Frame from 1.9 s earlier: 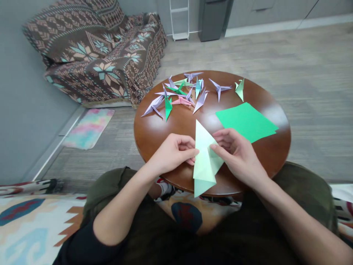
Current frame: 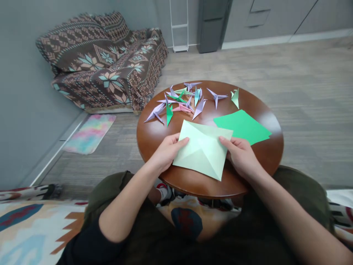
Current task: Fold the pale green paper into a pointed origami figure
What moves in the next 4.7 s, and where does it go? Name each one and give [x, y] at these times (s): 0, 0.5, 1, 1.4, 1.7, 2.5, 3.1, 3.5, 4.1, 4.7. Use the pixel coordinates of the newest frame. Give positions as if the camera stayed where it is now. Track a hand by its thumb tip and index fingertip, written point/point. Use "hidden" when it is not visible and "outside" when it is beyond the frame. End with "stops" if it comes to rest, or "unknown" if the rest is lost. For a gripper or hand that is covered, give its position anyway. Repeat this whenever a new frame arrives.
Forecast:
pale green origami paper: [201, 149] [201, 142] [204, 145] [203, 141] [208, 144] [191, 171] [190, 177] [190, 171] [194, 165] [190, 171]
left hand: [194, 139]/[196, 140] [190, 136]/[190, 132] [186, 133]/[186, 128] [181, 133]/[183, 128] [188, 139]/[183, 140] [202, 160]/[200, 166] [206, 167]/[197, 163] [194, 175]/[191, 168] [197, 169]/[189, 167] [199, 170]/[193, 171]
right hand: [217, 138]/[215, 148] [216, 140]/[216, 143] [217, 138]/[219, 146] [218, 144]/[219, 131] [225, 136]/[232, 128] [212, 159]/[208, 139] [208, 166]/[209, 167] [207, 159]/[205, 162] [212, 158]/[212, 159] [207, 164]/[210, 165]

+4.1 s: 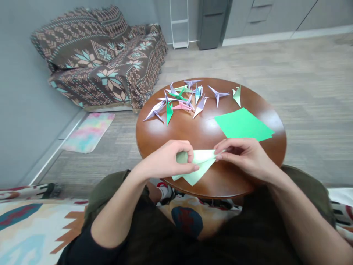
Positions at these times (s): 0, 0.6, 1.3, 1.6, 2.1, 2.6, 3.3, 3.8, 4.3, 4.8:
pale green origami paper: [195, 165] [191, 171] [197, 169] [195, 170] [199, 171] [189, 174] [192, 172] [196, 166] [194, 171] [195, 175]
left hand: [199, 169]/[190, 166] [200, 170]/[194, 171] [205, 166]/[199, 166] [205, 164]/[202, 154] [206, 160]/[203, 164] [199, 169]/[195, 172] [201, 164]/[199, 166] [203, 157]/[201, 159] [203, 165]/[196, 166] [202, 168]/[196, 171]
right hand: [214, 157]/[214, 158] [209, 163]/[212, 165] [205, 162]/[205, 159] [204, 158]/[203, 160] [203, 158]/[205, 160] [208, 163]/[212, 164] [205, 162]/[207, 158] [203, 162]/[200, 160] [208, 160]/[210, 155] [206, 162]/[214, 166]

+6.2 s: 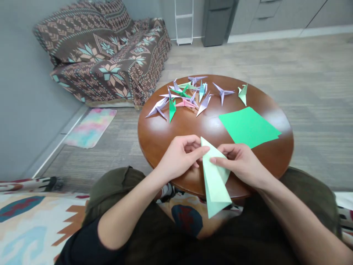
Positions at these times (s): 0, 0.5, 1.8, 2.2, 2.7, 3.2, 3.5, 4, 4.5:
pale green origami paper: [215, 177] [221, 185] [223, 190] [220, 188] [223, 193] [218, 178] [219, 177] [219, 178] [221, 185]
left hand: [214, 150]/[207, 155] [206, 139]/[204, 145] [212, 150]/[206, 151] [214, 150]/[209, 152] [214, 145]/[205, 149] [217, 154]/[210, 158] [217, 154]/[210, 159] [217, 159]/[211, 159] [212, 147]/[206, 149]
right hand: [208, 161]/[214, 165] [210, 165]/[217, 167] [210, 167]/[216, 168] [208, 169]/[215, 174] [210, 174]/[217, 177] [209, 164]/[209, 170] [209, 166]/[209, 170] [208, 166]/[208, 169] [209, 173]/[213, 177]

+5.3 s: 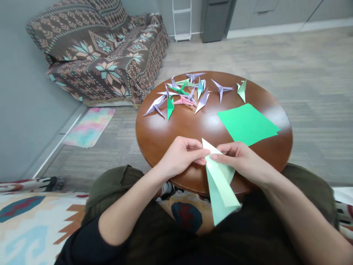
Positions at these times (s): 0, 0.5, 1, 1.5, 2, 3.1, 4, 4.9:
pale green origami paper: [220, 182] [220, 184] [221, 186] [224, 189] [215, 176] [215, 169] [216, 171] [216, 174]
left hand: [215, 155]/[209, 157] [216, 152]/[207, 156] [213, 152]/[208, 155] [216, 154]/[212, 156] [214, 151]/[208, 155] [210, 146]/[206, 152] [217, 152]/[211, 155] [218, 150]/[210, 153]
right hand: [209, 156]/[213, 167] [207, 161]/[218, 169] [207, 165]/[216, 169] [208, 161]/[214, 166] [208, 160]/[210, 165] [211, 149]/[213, 150] [208, 158]/[211, 165] [209, 158]/[209, 163]

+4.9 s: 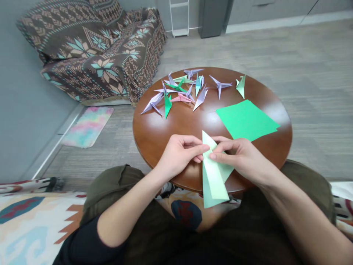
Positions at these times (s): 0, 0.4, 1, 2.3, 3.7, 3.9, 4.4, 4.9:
pale green origami paper: [214, 172] [215, 166] [213, 168] [215, 173] [218, 177] [218, 180] [216, 178] [213, 174]
left hand: [215, 148]/[208, 152] [218, 157]/[215, 160] [214, 159]/[213, 165] [212, 152]/[206, 160] [216, 161]/[208, 164] [211, 150]/[207, 153] [216, 153]/[208, 156] [211, 151]/[206, 153]
right hand: [207, 157]/[207, 162] [210, 148]/[217, 158] [206, 152]/[215, 160] [207, 158]/[207, 165] [205, 155]/[211, 157] [205, 156]/[210, 158] [208, 159]/[213, 163] [210, 162]/[211, 164]

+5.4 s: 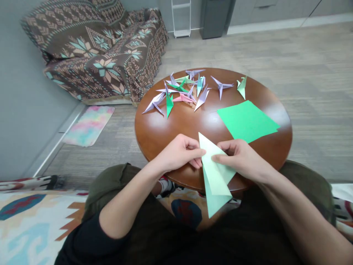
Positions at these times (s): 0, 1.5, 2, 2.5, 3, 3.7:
pale green origami paper: [216, 174] [222, 185] [224, 186] [220, 181] [215, 177] [209, 175]
left hand: [211, 157]/[203, 161] [191, 141]/[193, 146] [210, 161]/[201, 161] [209, 154]/[203, 157] [211, 158]/[201, 161] [209, 157]/[199, 159]
right hand: [212, 161]/[214, 163] [218, 173]/[221, 176] [211, 166]/[215, 168] [214, 166]/[222, 168] [212, 162]/[213, 166] [211, 165]/[210, 170]

